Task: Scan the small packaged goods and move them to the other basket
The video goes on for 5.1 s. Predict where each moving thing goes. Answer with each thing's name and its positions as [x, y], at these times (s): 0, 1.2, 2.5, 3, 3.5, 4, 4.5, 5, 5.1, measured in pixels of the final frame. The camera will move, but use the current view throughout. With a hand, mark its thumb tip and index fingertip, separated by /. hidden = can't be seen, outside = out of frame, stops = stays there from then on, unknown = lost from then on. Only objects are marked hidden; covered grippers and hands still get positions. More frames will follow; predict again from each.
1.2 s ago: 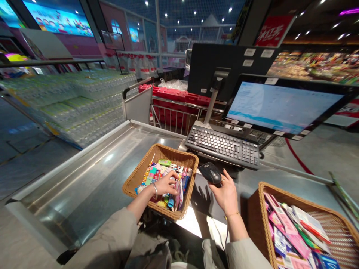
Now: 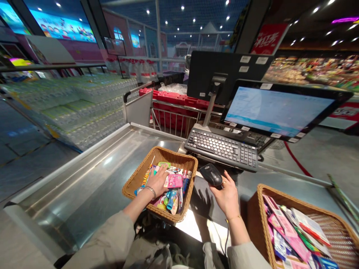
black handheld barcode scanner: [211, 175] [218, 177] [231, 181] [259, 191] [311, 220] outside outside [312, 214] [292, 204]
flat pink packet: [174, 181] [197, 164] [207, 164] [226, 168] [251, 179] [279, 199] [285, 223] stops
left hand: [167, 189]/[170, 175] [190, 172]/[192, 158] [202, 173]/[203, 158] [223, 177]/[224, 161] [248, 188]/[253, 171] [277, 208]/[285, 191] [299, 211]/[304, 190] [247, 188]/[247, 168] [236, 184]/[235, 165]
right hand: [212, 185]/[212, 179] [220, 188]/[219, 184] [233, 193]/[231, 187] [256, 202]/[258, 194] [300, 227]/[298, 223] outside outside [300, 221]/[301, 217] [283, 211]/[284, 207]

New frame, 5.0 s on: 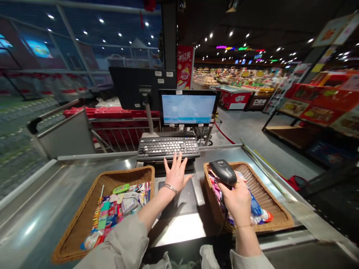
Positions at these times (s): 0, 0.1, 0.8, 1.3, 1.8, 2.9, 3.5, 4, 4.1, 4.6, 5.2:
black handheld barcode scanner: [223, 172] [214, 171] [172, 175] [162, 179] stops
left hand: [192, 174]/[187, 159] [184, 175]/[179, 160] [133, 190]/[129, 179] [136, 210]/[129, 196] [142, 214]/[137, 205] [130, 211]/[130, 209] [138, 220]/[142, 206] [139, 207]/[143, 210] [140, 205]/[144, 208] [130, 208]/[131, 200] [124, 189]/[123, 188]
right hand: [219, 180]/[221, 177] [210, 179]/[213, 176] [173, 184]/[175, 179] [164, 188]/[165, 183] [164, 189]/[164, 184] [165, 188]/[165, 184] [163, 190]/[163, 185] [165, 189]/[166, 185] [165, 190]/[166, 185] stops

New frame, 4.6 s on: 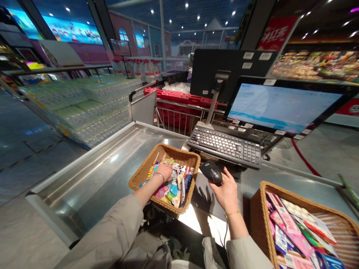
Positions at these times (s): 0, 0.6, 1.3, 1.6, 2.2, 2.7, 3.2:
light blue tube pack: hidden [172, 170] [172, 171] [174, 170] [176, 166] [191, 160] [200, 160]
left hand: [174, 178]/[175, 172] [173, 161]/[172, 160] [170, 174]/[168, 172] [169, 174]/[172, 168] [174, 170]/[173, 165] [188, 165]/[186, 160] [196, 165]/[195, 159]

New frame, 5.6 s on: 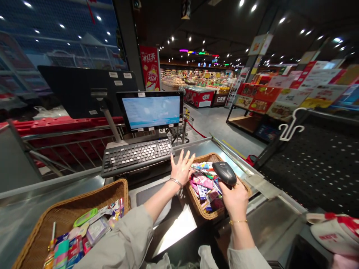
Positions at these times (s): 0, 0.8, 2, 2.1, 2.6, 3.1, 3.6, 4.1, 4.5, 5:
black handheld barcode scanner: [224, 173] hidden [137, 187] [137, 188] [138, 188] [139, 188] [138, 188] [134, 192] [129, 198] [129, 201]
slim white and blue packet: hidden hidden hidden hidden hidden [102, 218] [106, 212] [101, 205] [102, 199] [104, 199]
left hand: [194, 170]/[195, 156] [145, 181]/[144, 170] [93, 226]/[93, 214] [90, 228]/[91, 216] [90, 231]/[92, 218] [99, 226]/[99, 219] [101, 216]/[102, 210] [94, 211]/[96, 203] [94, 208]/[96, 199] [98, 207]/[101, 199]

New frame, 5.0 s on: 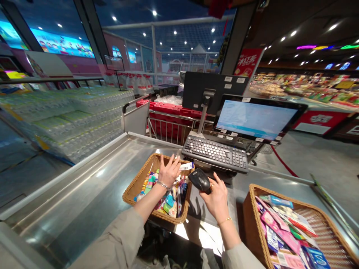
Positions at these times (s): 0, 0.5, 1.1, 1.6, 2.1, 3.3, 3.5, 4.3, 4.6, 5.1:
black handheld barcode scanner: [200, 180] [203, 181] [212, 182] [240, 189] [272, 204] hidden hidden hidden [241, 186] [219, 181]
slim white and blue packet: [186, 167] [188, 167] [195, 166] [214, 169] [232, 177] [274, 217] stops
left hand: [181, 169]/[183, 165] [184, 169]/[187, 165] [191, 168]/[193, 164] [211, 171]/[212, 166] [229, 178]/[232, 173] [274, 207]/[287, 207] [279, 211]/[305, 212] [218, 180]/[227, 173] [200, 178]/[208, 170] [177, 176]/[184, 167]
right hand: [203, 190]/[201, 184] [206, 192]/[203, 185] [214, 192]/[213, 187] [239, 199]/[240, 195] [267, 212]/[268, 209] unknown

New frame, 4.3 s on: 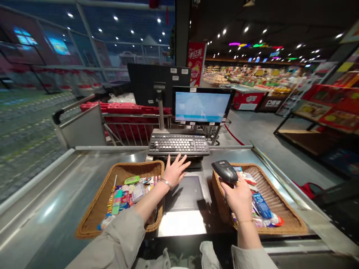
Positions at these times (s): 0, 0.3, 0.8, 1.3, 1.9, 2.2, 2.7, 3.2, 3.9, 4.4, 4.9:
black handheld barcode scanner: hidden [203, 171] [185, 173] [178, 175] [176, 174] [178, 173] stops
white and yellow packet: hidden hidden hidden hidden hidden hidden hidden [142, 187] [142, 188] [143, 184] [146, 175]
left hand: [185, 172]/[191, 163] [169, 176]/[174, 166] [146, 182]/[151, 171] [135, 186]/[140, 176] [143, 195]/[148, 186] [147, 197]/[150, 196] [148, 192]/[148, 195] [138, 192]/[137, 191] [142, 195]/[138, 194] [139, 188]/[140, 185] [143, 180]/[144, 172]

